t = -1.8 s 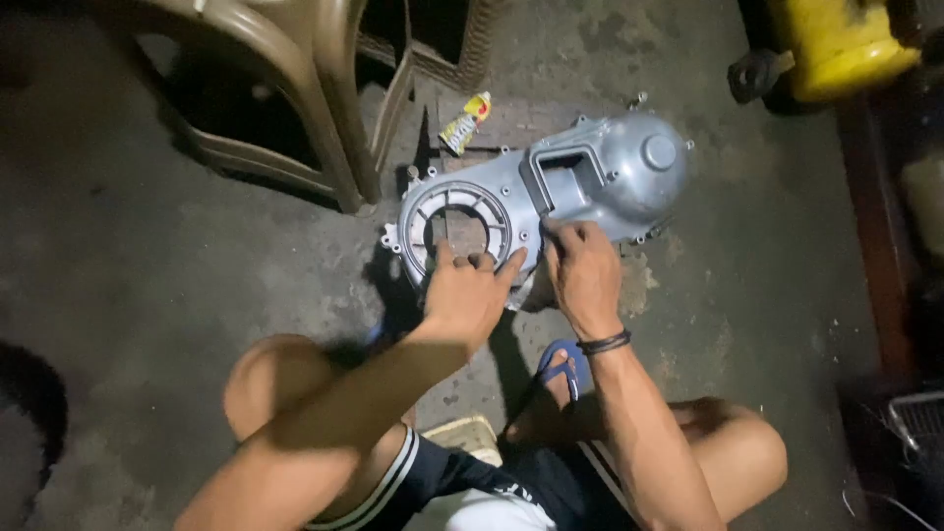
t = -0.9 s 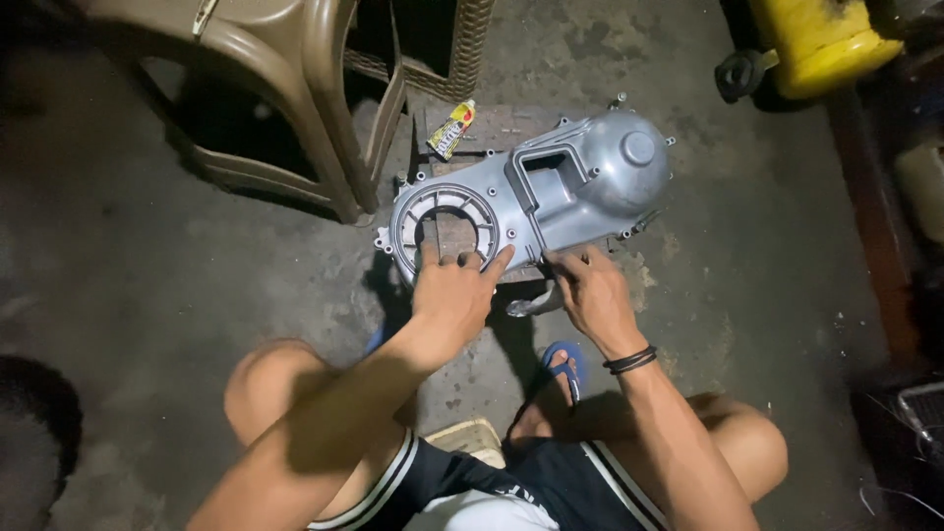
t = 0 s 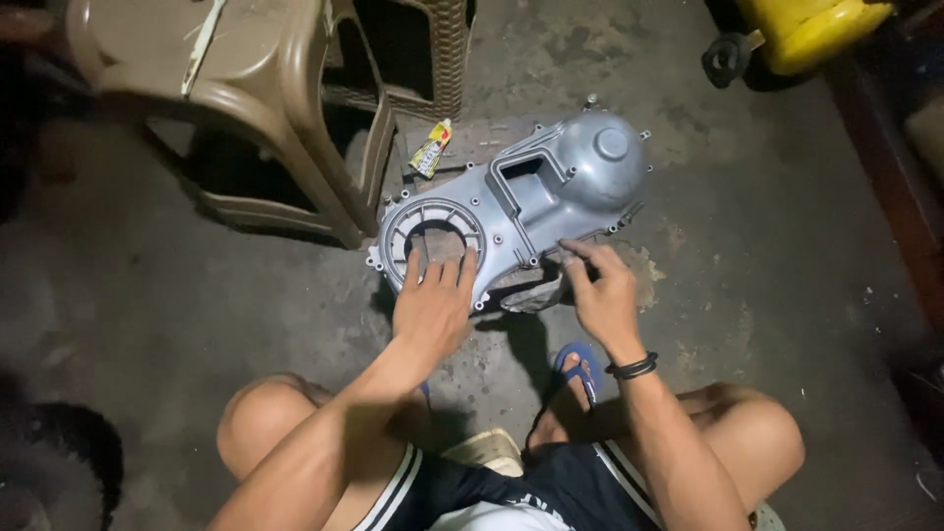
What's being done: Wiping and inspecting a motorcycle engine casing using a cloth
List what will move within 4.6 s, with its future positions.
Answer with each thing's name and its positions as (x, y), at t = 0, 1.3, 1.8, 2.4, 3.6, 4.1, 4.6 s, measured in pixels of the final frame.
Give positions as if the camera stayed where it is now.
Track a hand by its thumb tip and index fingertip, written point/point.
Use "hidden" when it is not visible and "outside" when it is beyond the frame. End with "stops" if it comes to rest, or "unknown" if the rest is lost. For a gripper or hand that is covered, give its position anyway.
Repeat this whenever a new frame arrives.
dirty grey cloth: (540, 291) (509, 275) (506, 281) (509, 280) hidden hidden hidden
left hand: (463, 315)/(469, 249) (438, 283)/(442, 260) (438, 281)/(439, 266) (439, 286)/(442, 269) (444, 291)/(446, 272) stops
right hand: (571, 261)/(562, 244) (510, 268)/(505, 262) (501, 257)/(498, 252) (511, 269)/(511, 266) (501, 250)/(504, 247) (489, 282)/(500, 279) (493, 277)/(499, 268)

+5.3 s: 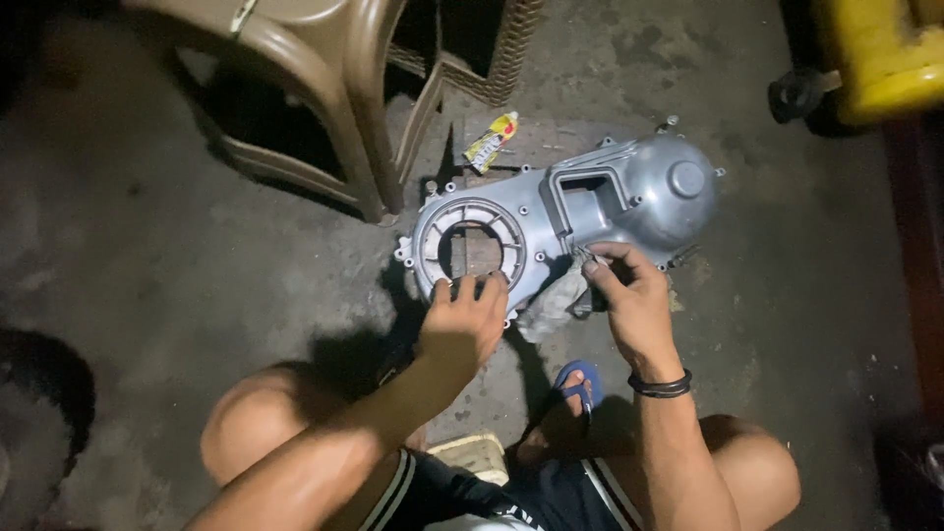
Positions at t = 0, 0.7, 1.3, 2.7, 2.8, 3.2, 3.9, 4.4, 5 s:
dirty grey cloth: (558, 299) (578, 335) (601, 336) (545, 291) (547, 288) (556, 302) (614, 287) (597, 299) (631, 313)
left hand: (496, 290)/(498, 271) (567, 345)/(548, 332) (581, 338)/(546, 333) (491, 297)/(499, 283) (494, 298)/(502, 282) (499, 294)/(506, 281) (612, 312)/(604, 268) (574, 256)/(578, 247) (606, 289)/(612, 272)
right hand: (590, 271)/(591, 252) (610, 321)/(610, 287) (614, 318)/(612, 311) (554, 280)/(554, 284) (559, 275)/(555, 275) (559, 284)/(568, 278) (651, 271)/(640, 268) (634, 301)/(625, 266) (679, 319)/(673, 304)

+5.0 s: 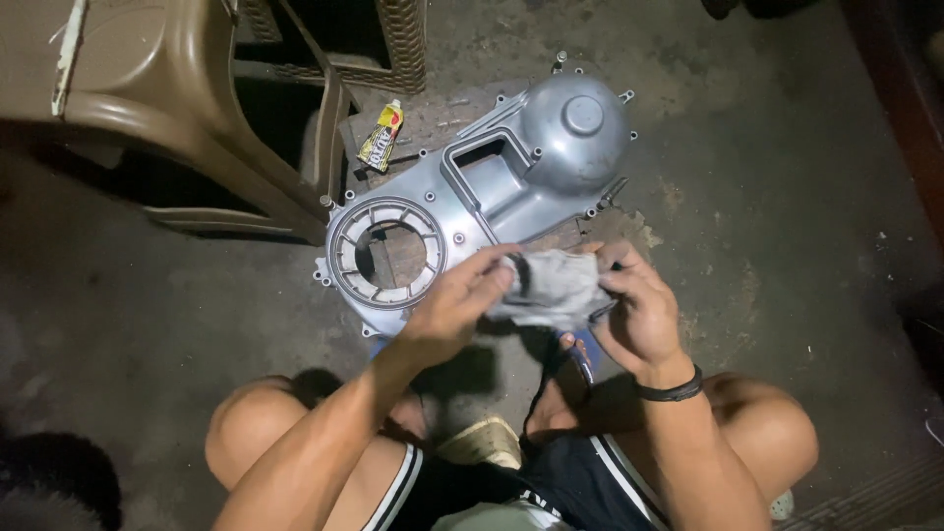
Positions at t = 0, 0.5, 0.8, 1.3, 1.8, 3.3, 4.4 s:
dirty grey cloth: (552, 289) (502, 271) (539, 268) (556, 295) (526, 283) (537, 263) (558, 301)
left hand: (510, 274)/(527, 250) (462, 245)/(476, 228) (484, 253)/(488, 243) (548, 308)/(535, 254) (491, 260)/(507, 245) (576, 326)/(590, 327) (559, 286)/(546, 281)
right hand: (604, 281)/(596, 267) (555, 303)/(554, 268) (612, 259)/(602, 257) (580, 279)/(580, 265) (575, 289)/(569, 271) (600, 273)/(581, 248) (546, 308)/(547, 295)

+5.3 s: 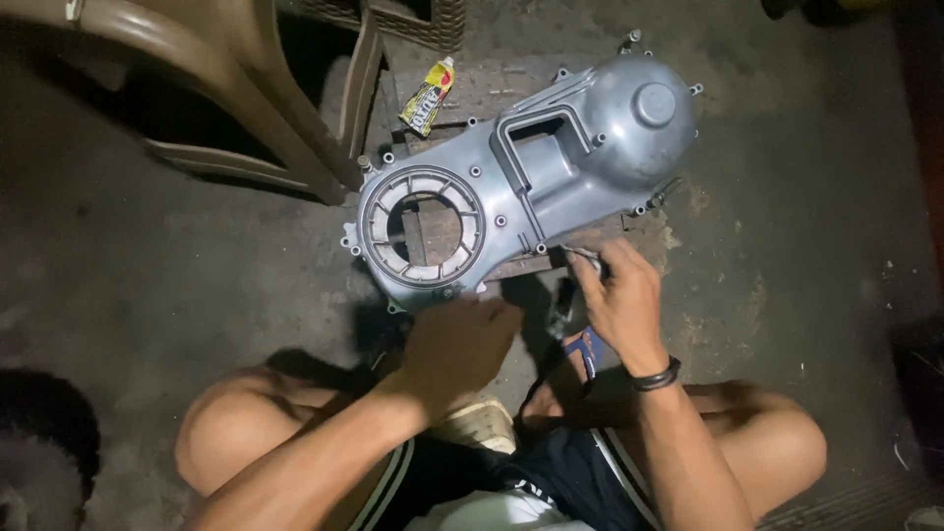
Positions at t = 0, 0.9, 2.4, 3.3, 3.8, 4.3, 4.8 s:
silver metal engine casing: (521, 178) (521, 178) (534, 170) (571, 146) (569, 152) (554, 177) (570, 170)
dirty grey cloth: (568, 289) (561, 270) (585, 255) (627, 225) (592, 254) (595, 238) (597, 241)
left hand: (510, 327)/(505, 322) (458, 278)/(490, 243) (462, 311)/(487, 242) (504, 312)/(491, 201) (528, 326)/(526, 238) (533, 344)/(537, 255) (556, 347)/(545, 256)
right hand: (570, 257)/(576, 254) (548, 248)/(544, 244) (662, 212)/(658, 200) (709, 183)/(704, 166) (600, 212)/(587, 204) (595, 220)/(594, 199) (606, 227)/(604, 212)

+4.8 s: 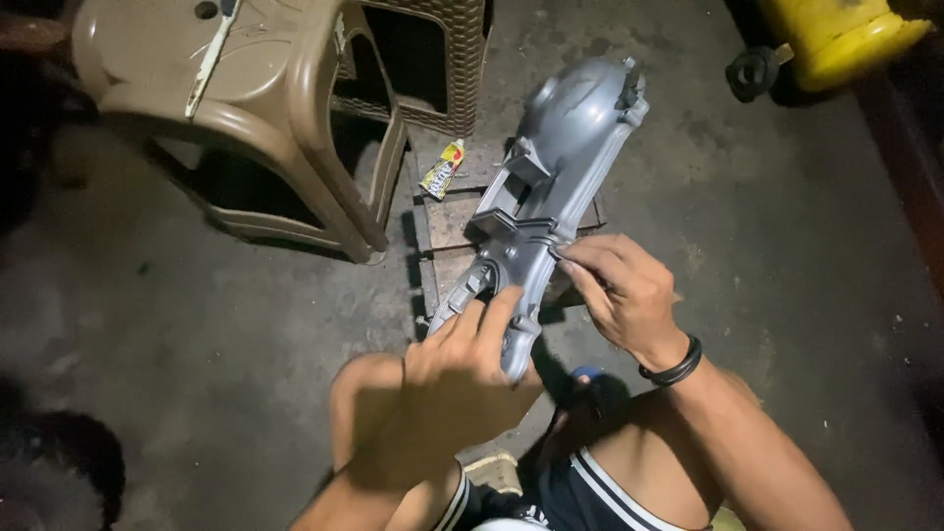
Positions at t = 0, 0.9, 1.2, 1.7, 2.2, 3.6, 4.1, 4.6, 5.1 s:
silver metal engine casing: (535, 221) (538, 226) (542, 229) (540, 228) (538, 226) (539, 232) (545, 235) (550, 258) (556, 271)
dirty grey cloth: (563, 277) (569, 276) (563, 306) (557, 321) (556, 337) (560, 347) (566, 326) (617, 357) (613, 346)
left hand: (531, 364)/(515, 285) (532, 359)/(508, 293) (524, 357)/(503, 287) (526, 372)/(502, 292) (528, 362)/(493, 286) (521, 364)/(495, 289) (540, 359)/(510, 295) (572, 406)/(555, 331) (551, 350)/(505, 281)
right hand: (570, 266)/(566, 253) (578, 267)/(573, 247) (577, 273)/(574, 258) (565, 315)/(551, 290) (550, 322)/(536, 307) (574, 325)/(530, 309) (585, 321)/(536, 296) (616, 270)/(598, 265) (598, 287)/(598, 287)

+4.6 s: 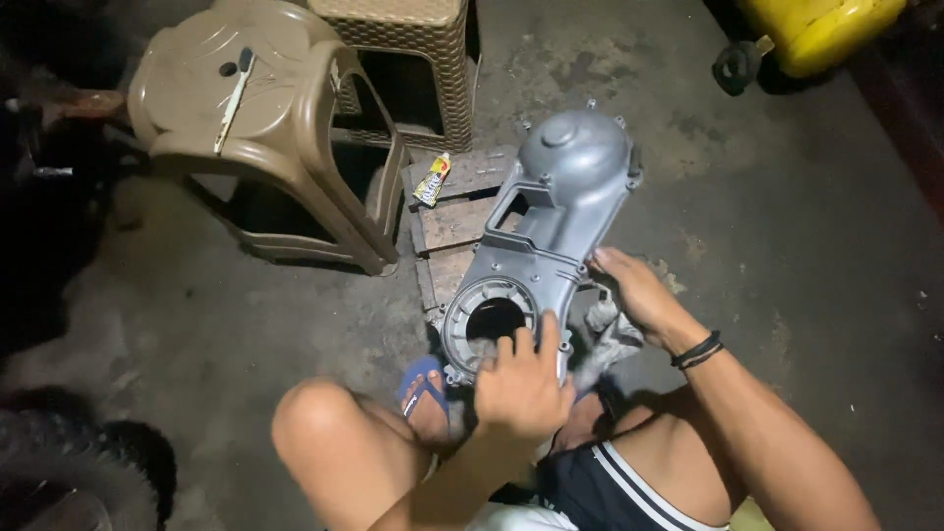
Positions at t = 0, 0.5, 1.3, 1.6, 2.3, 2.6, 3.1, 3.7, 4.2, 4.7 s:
silver metal engine casing: (540, 248) (555, 264) (547, 258) (551, 262) (548, 263) (552, 258) (453, 304) (460, 282) (491, 259) (494, 249)
dirty grey cloth: (608, 333) (608, 327) (604, 332) (607, 337) (615, 334) (642, 308) (666, 281) (638, 325) (644, 300) (632, 274)
left hand: (566, 382)/(545, 312) (541, 330)/(494, 269) (516, 284)/(479, 218) (512, 303)/(556, 231) (517, 313)/(570, 259) (545, 327)/(594, 251) (500, 309)/(432, 223) (505, 267)/(439, 220) (532, 234)/(462, 228) (551, 232)/(491, 219)
right hand: (596, 251)/(585, 250) (585, 270)/(592, 273) (550, 293)/(587, 269) (550, 297)/(584, 268) (564, 283)/(591, 261) (630, 245)/(623, 236) (684, 213)/(675, 194) (618, 274)/(608, 272) (620, 249)/(613, 245) (621, 219)/(621, 217)

